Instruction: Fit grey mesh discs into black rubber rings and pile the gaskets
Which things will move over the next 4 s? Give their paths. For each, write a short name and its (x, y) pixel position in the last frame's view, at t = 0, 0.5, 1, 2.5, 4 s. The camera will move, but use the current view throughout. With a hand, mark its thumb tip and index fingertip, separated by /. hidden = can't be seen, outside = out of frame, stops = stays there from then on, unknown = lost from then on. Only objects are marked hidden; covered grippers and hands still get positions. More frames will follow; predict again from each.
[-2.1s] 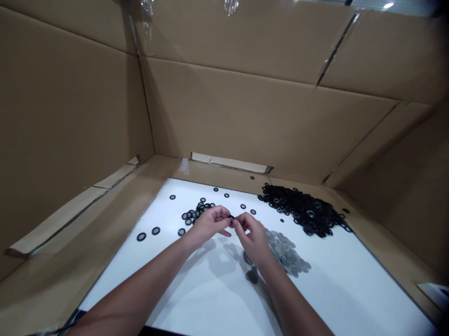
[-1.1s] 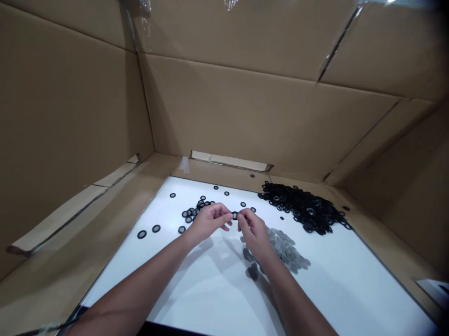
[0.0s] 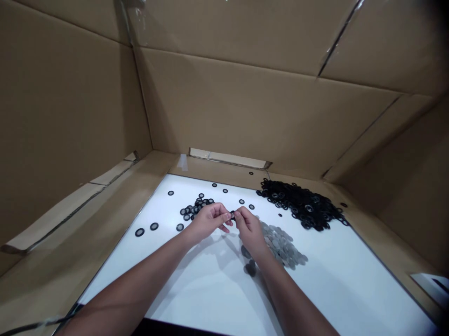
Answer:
left hand: (234, 213)/(227, 219) (236, 214)/(232, 218) (235, 216)/(230, 219) (232, 223)/(224, 225) (234, 219)/(232, 224)
right hand: (236, 212)/(239, 225) (240, 208)/(238, 222) (236, 213)/(236, 226) (235, 220)/(239, 234) (238, 218)/(240, 230)

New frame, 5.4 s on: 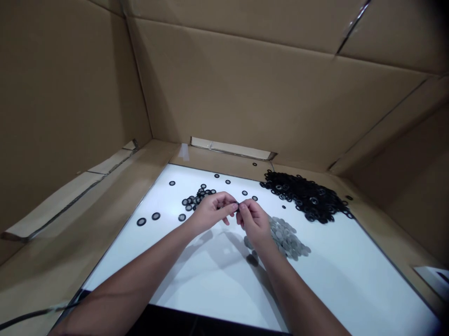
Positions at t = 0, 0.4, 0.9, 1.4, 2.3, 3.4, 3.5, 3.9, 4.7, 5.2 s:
black rubber ring with grey mesh disc: (238, 206) (237, 208) (238, 210) (238, 211) (235, 217) (236, 214) (235, 214) (235, 214) (237, 210) (237, 210)
left hand: (239, 206)/(236, 208) (240, 210)/(237, 213) (241, 212)/(235, 214) (241, 212)/(233, 214) (241, 222)/(231, 221) (240, 215)/(230, 219) (240, 215)/(230, 219) (241, 217)/(230, 218) (239, 210)/(236, 214) (239, 208)/(237, 214)
right hand: (242, 204)/(240, 215) (242, 206)/(240, 217) (244, 210)/(242, 220) (244, 210)/(242, 218) (237, 208)/(243, 226) (238, 208)/(242, 223) (238, 208)/(243, 224) (238, 208)/(242, 223) (242, 203)/(242, 219) (240, 205)/(240, 219)

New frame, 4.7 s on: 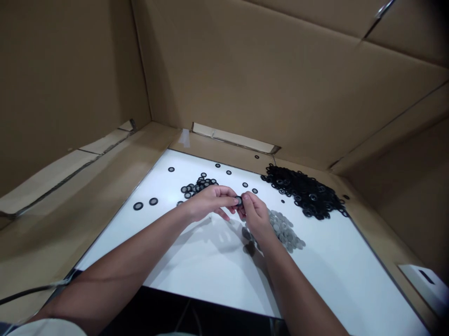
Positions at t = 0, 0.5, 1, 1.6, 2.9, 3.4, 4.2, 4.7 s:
left hand: (241, 200)/(238, 205) (242, 199)/(238, 205) (240, 208)/(236, 210) (241, 203)/(237, 206) (240, 195)/(239, 193) (239, 196)/(238, 191) (238, 195)/(235, 199) (238, 199)/(231, 201)
right hand: (244, 195)/(243, 210) (243, 196)/(241, 210) (239, 201)/(243, 216) (247, 196)/(246, 211) (245, 198)/(244, 200) (247, 201)/(244, 200) (242, 195)/(240, 198) (239, 194)/(237, 202)

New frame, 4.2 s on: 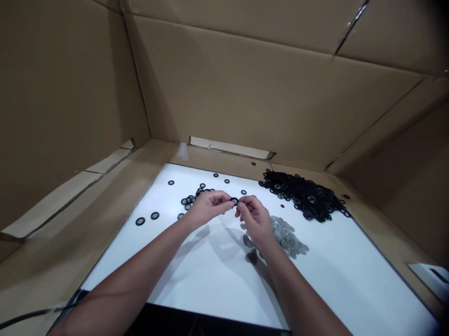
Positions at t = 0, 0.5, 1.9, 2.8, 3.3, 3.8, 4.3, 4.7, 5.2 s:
right hand: (239, 203)/(238, 206) (236, 203)/(235, 210) (236, 211)/(240, 219) (238, 205)/(238, 215) (232, 212)/(229, 200) (231, 212)/(233, 207) (234, 209)/(236, 202) (240, 202)/(240, 219) (236, 202)/(233, 218)

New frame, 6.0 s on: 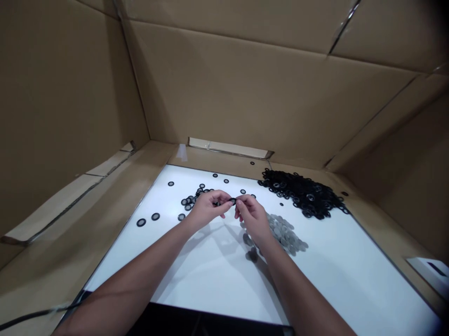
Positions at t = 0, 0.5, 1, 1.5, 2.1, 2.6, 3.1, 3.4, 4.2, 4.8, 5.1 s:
left hand: (234, 203)/(231, 203) (233, 203)/(233, 202) (233, 202)/(229, 204) (234, 206)/(229, 211) (234, 208)/(228, 212) (234, 205)/(228, 201) (234, 208)/(229, 202) (233, 206)/(228, 201) (233, 204)/(229, 199) (236, 203)/(229, 214) (236, 204)/(229, 215)
right hand: (237, 201)/(235, 204) (237, 199)/(237, 207) (234, 204)/(232, 200) (229, 210)/(230, 205) (229, 212)/(233, 206) (229, 211)/(233, 206) (227, 212)/(229, 205) (229, 212)/(227, 204) (235, 203)/(236, 208) (238, 201)/(242, 216) (240, 201)/(242, 217)

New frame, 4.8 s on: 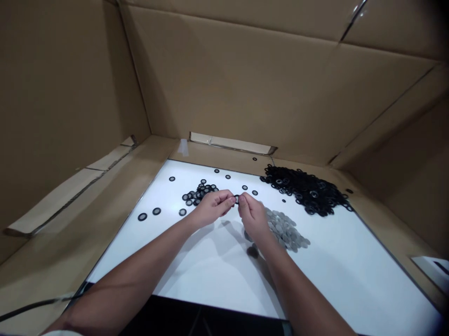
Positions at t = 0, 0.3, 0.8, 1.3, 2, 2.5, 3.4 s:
black rubber ring with grey mesh disc: (236, 199) (236, 199) (232, 199) (233, 200) (229, 201) (231, 202) (214, 188)
left hand: (237, 199)/(230, 210) (236, 199)/(229, 210) (235, 199)/(230, 201) (234, 199)/(230, 200) (234, 200)/(231, 193) (234, 201)/(231, 193) (215, 191)/(219, 189)
right hand: (239, 196)/(243, 212) (240, 197)/(243, 213) (236, 198)/(234, 210) (231, 205)/(231, 199) (231, 206)/(228, 190) (230, 207)/(228, 187) (296, 189)/(293, 188)

